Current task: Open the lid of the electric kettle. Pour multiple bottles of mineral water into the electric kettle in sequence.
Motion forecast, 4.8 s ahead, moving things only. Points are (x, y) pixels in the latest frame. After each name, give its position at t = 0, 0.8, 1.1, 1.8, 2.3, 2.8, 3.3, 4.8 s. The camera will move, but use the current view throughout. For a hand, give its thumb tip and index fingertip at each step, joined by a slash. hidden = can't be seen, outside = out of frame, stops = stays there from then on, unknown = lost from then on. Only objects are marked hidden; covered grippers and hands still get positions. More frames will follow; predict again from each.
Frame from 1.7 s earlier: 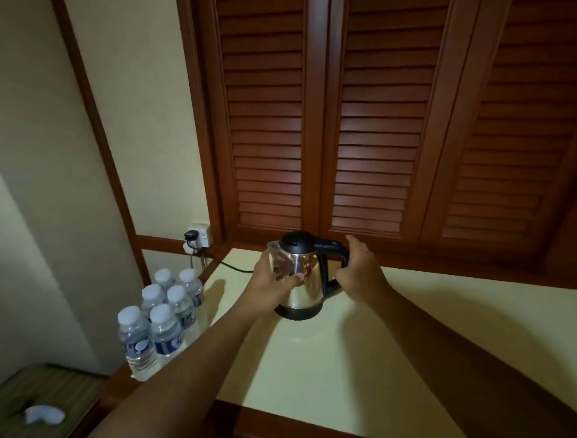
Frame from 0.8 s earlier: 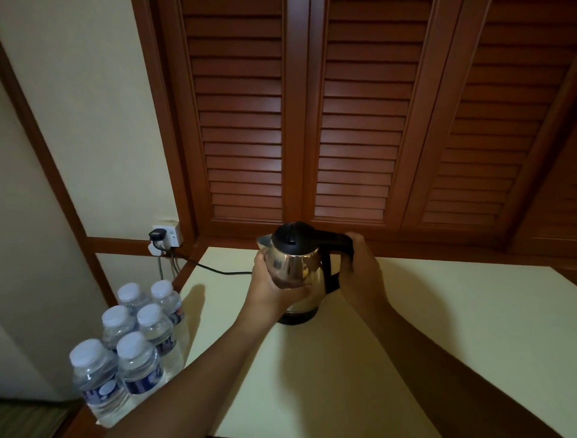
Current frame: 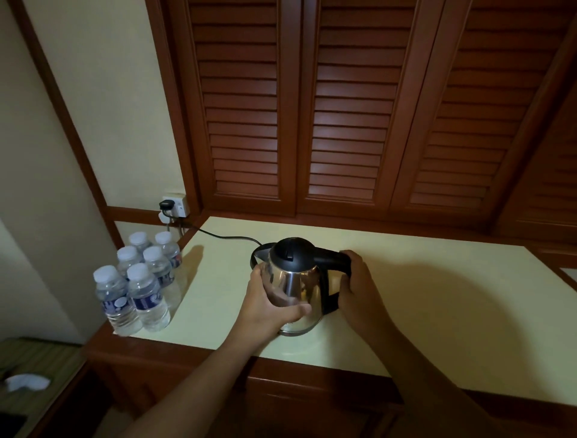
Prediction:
steel electric kettle: (296, 286) (281, 292) (277, 289) (283, 288) (278, 281) stops
small water bottle with blue label: (149, 299) (149, 299) (149, 299) (149, 299) (149, 299) (149, 299) (149, 299) (259, 321)
white bottle cap: (138, 271) (138, 271) (138, 271) (138, 271) (138, 271) (138, 271) (138, 271) (255, 290)
left hand: (311, 311)/(271, 261) (293, 324)/(271, 278) (291, 323)/(270, 275) (289, 324)/(272, 300) (265, 314)/(266, 292) (252, 310)/(247, 284) (136, 308)/(132, 285) (261, 333)/(263, 301)
right hand: (345, 279)/(342, 252) (279, 237)/(295, 234) (285, 234)/(294, 236) (361, 270)/(351, 259) (300, 325)/(309, 294) (301, 337)/(300, 312) (172, 296)/(160, 287) (242, 296)/(247, 294)

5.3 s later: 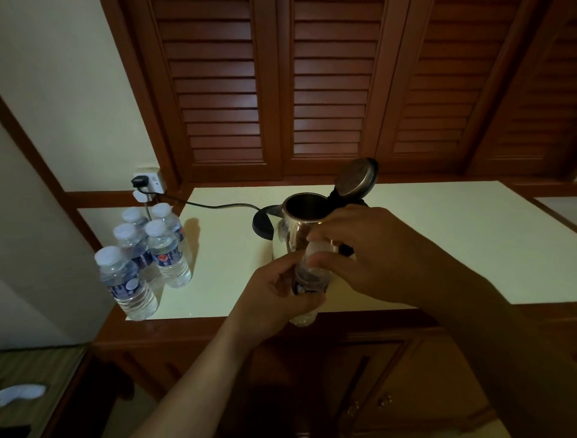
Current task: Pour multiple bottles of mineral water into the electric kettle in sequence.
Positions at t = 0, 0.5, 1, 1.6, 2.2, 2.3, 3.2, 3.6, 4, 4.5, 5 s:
small water bottle with blue label: (311, 281) (312, 284) (314, 274) (310, 272) (287, 233) (280, 222) (269, 197) (265, 194) (267, 184) (274, 174) (272, 197)
white bottle cap: (318, 247) (320, 247) (359, 248) hidden hidden hidden hidden hidden hidden hidden hidden
left hand: (317, 296)/(319, 262) (315, 296)/(322, 268) (324, 283)/(322, 254) (321, 283)/(320, 255) (308, 246)/(298, 209) (302, 235)/(292, 202) (278, 205)/(282, 175) (273, 205)/(286, 175) (275, 203)/(288, 175) (276, 209)/(295, 178) (277, 209)/(274, 171)
right hand: (309, 259)/(304, 247) (309, 264)/(298, 233) (355, 255)/(355, 241) (344, 283)/(360, 260) (336, 288)/(359, 253) (336, 288)/(359, 253) (338, 286)/(357, 253) (338, 287)/(356, 254) (340, 286)/(358, 254) (344, 285)/(352, 260) (351, 284)/(352, 271)

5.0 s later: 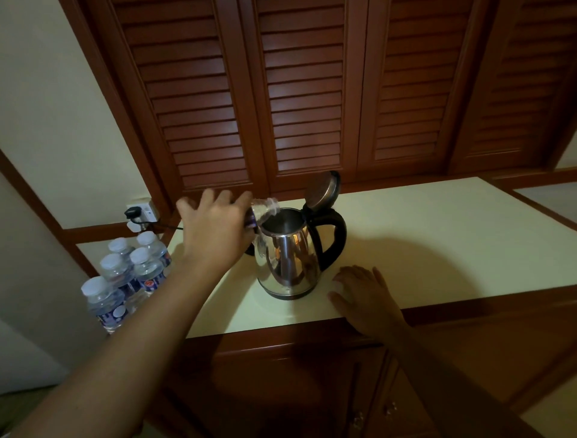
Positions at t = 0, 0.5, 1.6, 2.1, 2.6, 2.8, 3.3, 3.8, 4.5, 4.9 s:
small water bottle with blue label: (248, 216) (296, 311) (296, 315) (371, 291) (473, 210) (509, 191) (525, 172) (526, 165) (486, 168) (479, 162)
white bottle cap: hidden (331, 296) (326, 277) (431, 223) (500, 188) (533, 167) (538, 151) (538, 144) (486, 150) (481, 146)
left hand: (251, 226)/(245, 191) (304, 328)/(301, 281) (305, 320)/(323, 321) (393, 292)/(404, 280) (491, 226)/(488, 202) (501, 211)/(504, 188) (532, 191)/(517, 175) (527, 186)/(514, 174) (499, 180)/(482, 171) (490, 174)/(473, 167)
right hand: (332, 291)/(334, 279) (324, 312)/(329, 292) (333, 279)/(316, 250) (392, 229)/(420, 265) (485, 181)/(487, 193) (530, 164)/(522, 162) (546, 154)/(542, 143) (535, 158)/(538, 140) (514, 187)/(508, 181) (499, 190)/(496, 186)

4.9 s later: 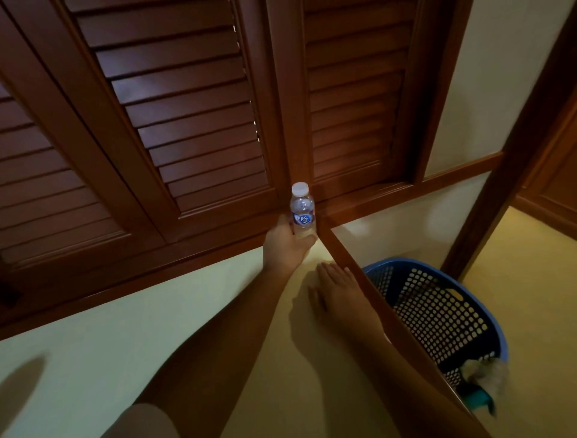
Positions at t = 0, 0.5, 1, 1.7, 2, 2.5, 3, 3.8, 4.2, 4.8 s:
left hand: (315, 235)/(296, 221) (287, 267)/(273, 254) outside unknown
right hand: (311, 283)/(317, 261) (309, 289)/(310, 268) outside unknown

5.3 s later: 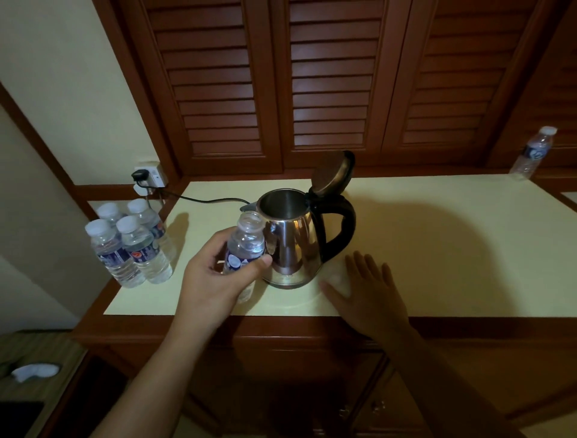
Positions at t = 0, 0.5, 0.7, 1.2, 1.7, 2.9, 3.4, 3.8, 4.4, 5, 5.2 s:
small water bottle with blue label: (243, 255) (241, 213) (239, 205) (236, 197) (236, 181) (244, 184) (236, 198) (284, 262) (341, 284) (509, 217) (544, 200)
white bottle cap: hidden hidden hidden hidden hidden hidden (335, 265) (332, 250) (384, 247) hidden hidden
left hand: (268, 262)/(256, 235) (264, 220)/(245, 190) (254, 213)/(243, 176) (239, 208)/(242, 172) (239, 199)/(252, 164) (246, 195)/(258, 149) (258, 213)/(249, 174) (299, 287)/(309, 243) (364, 294)/(377, 265) (544, 229)/(524, 198) outside/(547, 172)
right hand: (325, 282)/(350, 253) (325, 284)/(349, 253) (324, 283)/(347, 253) (324, 283)/(347, 253) (325, 284)/(347, 254) (339, 284)/(347, 273) (331, 272)/(339, 266) (330, 262)/(330, 243) (398, 252)/(376, 230) (555, 169)/(556, 204) outside

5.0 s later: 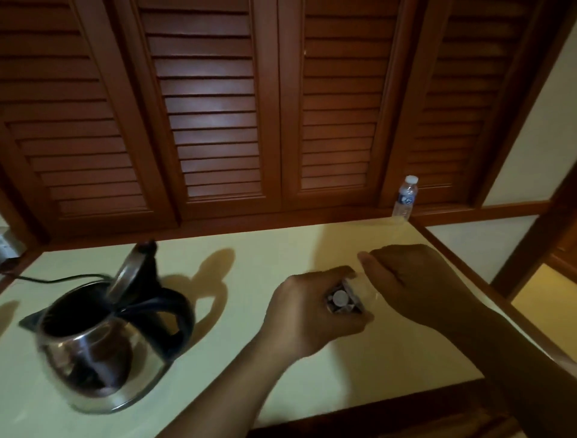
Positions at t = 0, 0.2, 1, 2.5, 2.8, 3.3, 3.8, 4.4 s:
small water bottle with blue label: (341, 299) (381, 270) (419, 232) (396, 196) (396, 196) hidden hidden hidden
white bottle cap: hidden hidden (417, 211) (396, 181) (396, 181) hidden hidden hidden
left hand: (369, 314)/(355, 275) (411, 280)/(382, 239) (412, 253)/(414, 232) (375, 244)/(377, 229) (294, 287)/(289, 259) outside/(11, 434) outside outside
right hand: (362, 253)/(378, 283) (399, 232)/(416, 258) (441, 202)/(427, 194) (393, 241)/(386, 227) (316, 269)/(302, 252) (95, 417)/(50, 405) outside outside

